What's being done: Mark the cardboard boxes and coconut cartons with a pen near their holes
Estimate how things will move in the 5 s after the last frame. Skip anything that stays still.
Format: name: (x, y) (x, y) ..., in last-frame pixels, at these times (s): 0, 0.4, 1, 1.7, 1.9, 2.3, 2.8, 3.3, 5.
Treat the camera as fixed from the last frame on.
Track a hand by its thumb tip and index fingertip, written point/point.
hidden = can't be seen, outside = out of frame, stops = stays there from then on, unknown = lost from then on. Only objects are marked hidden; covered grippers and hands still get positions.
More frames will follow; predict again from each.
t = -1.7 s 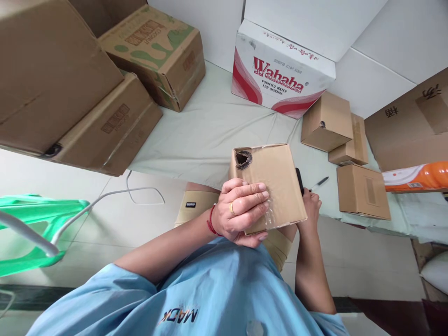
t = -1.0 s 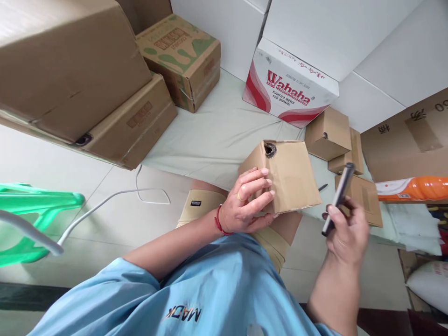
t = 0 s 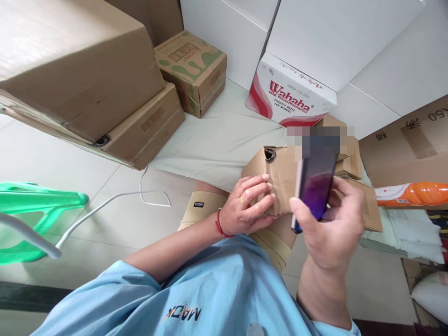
plain cardboard box with a corner hole: (274, 175) (263, 175) (230, 156) (234, 149) (226, 153) (221, 174) (269, 208) (344, 240) (339, 199)
black smartphone: (315, 179) (316, 195) (294, 181) (297, 191) stops
black and clear pen: (321, 193) (321, 193) (321, 193) (321, 193) (321, 193) (321, 193) (321, 193) (321, 193) (303, 171)
left hand: (277, 220)/(275, 203) (246, 212)/(241, 193) (192, 166)/(197, 155) (209, 169)/(195, 169) (194, 156)/(192, 163) (199, 169)/(185, 167) (250, 188)/(243, 179) (262, 177)/(260, 172) (230, 164)/(227, 172)
right hand: (294, 196)/(328, 181) (306, 197)/(323, 198) (293, 179)/(292, 169) (281, 174)/(270, 166) (289, 172)/(265, 179) (267, 190)/(263, 175) (316, 236)/(304, 210) (364, 269)/(357, 260) (306, 168)/(304, 169)

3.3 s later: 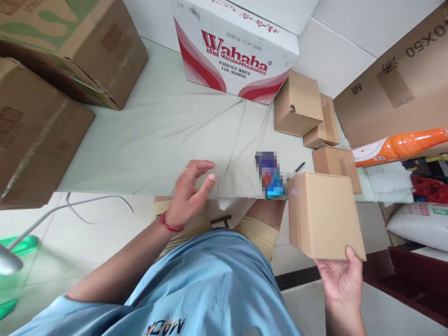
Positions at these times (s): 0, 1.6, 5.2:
plain cardboard box with a corner hole: (324, 215) (317, 173) (317, 173)
black and clear pen: (298, 169) (278, 148) (233, 156)
left hand: (214, 177)/(214, 169) (183, 163)/(182, 174) unknown
right hand: (344, 242)/(338, 230) (278, 144)/(278, 145) (234, 159)/(234, 157)

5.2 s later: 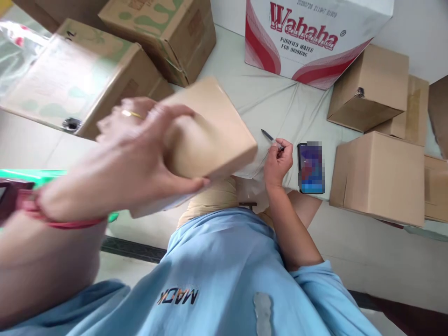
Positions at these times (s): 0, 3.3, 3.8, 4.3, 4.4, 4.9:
black and clear pen: (273, 141) hidden hidden (273, 131) (270, 133) (297, 140)
taped cardboard box with a hole and loose flap: hidden (281, 171) (274, 163) (217, 118) (217, 116) (264, 126)

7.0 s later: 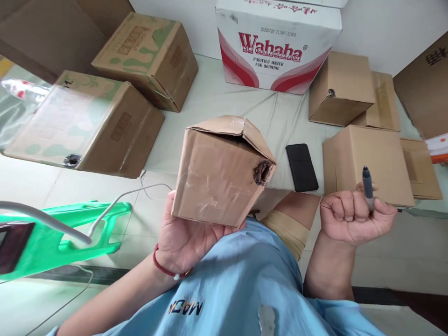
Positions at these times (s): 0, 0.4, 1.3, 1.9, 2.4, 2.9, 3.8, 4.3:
black and clear pen: (368, 189) (368, 236) (368, 256) (335, 231) (334, 233) (330, 232) (273, 184) hidden
taped cardboard box with a hole and loose flap: (223, 170) (250, 169) (249, 165) (248, 163) (247, 162) (246, 161) (226, 160) (236, 155)
left hand: (175, 180)/(221, 182) (203, 180)/(232, 180) (211, 179)/(235, 177) (210, 179)/(235, 177) (208, 177)/(233, 173) (208, 175)/(235, 172) (191, 172)/(226, 167) (198, 167)/(230, 164)
right hand: (383, 205)/(377, 197) (400, 207)/(373, 216) (329, 214)/(336, 207) (299, 194)/(306, 186) (298, 195)/(299, 192) (291, 194)/(293, 194) (278, 172)/(274, 168) (292, 176)/(317, 164)

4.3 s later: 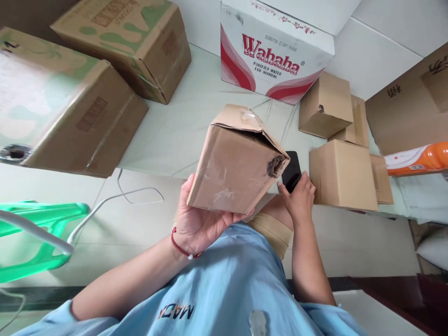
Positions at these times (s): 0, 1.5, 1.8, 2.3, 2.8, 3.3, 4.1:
black smartphone: (291, 171) (310, 220) (318, 198) (289, 171) stops
taped cardboard box with a hole and loose flap: (236, 161) (245, 157) (236, 160) (239, 161) (277, 146) (390, 119) (382, 108)
left hand: (197, 172)/(227, 168) (213, 166)/(238, 163) (204, 172)/(233, 168) (195, 195)/(220, 178) (260, 198)/(249, 164) (285, 217)/(284, 184) (218, 197)/(216, 195)
right hand: (282, 181)/(304, 171) (256, 208)/(304, 187) (283, 200)/(322, 187) (280, 180)/(294, 173) unknown

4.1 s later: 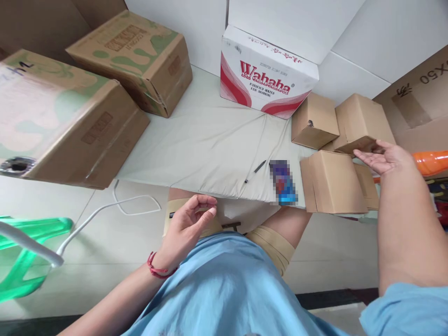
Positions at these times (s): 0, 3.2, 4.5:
black and clear pen: (255, 172) (255, 172) (262, 163)
green-printed coconut carton with handwritten numbers: (63, 121) hidden (197, 187)
right hand: (375, 142)/(375, 142) (253, 195)/(260, 179) (261, 173)/(257, 172)

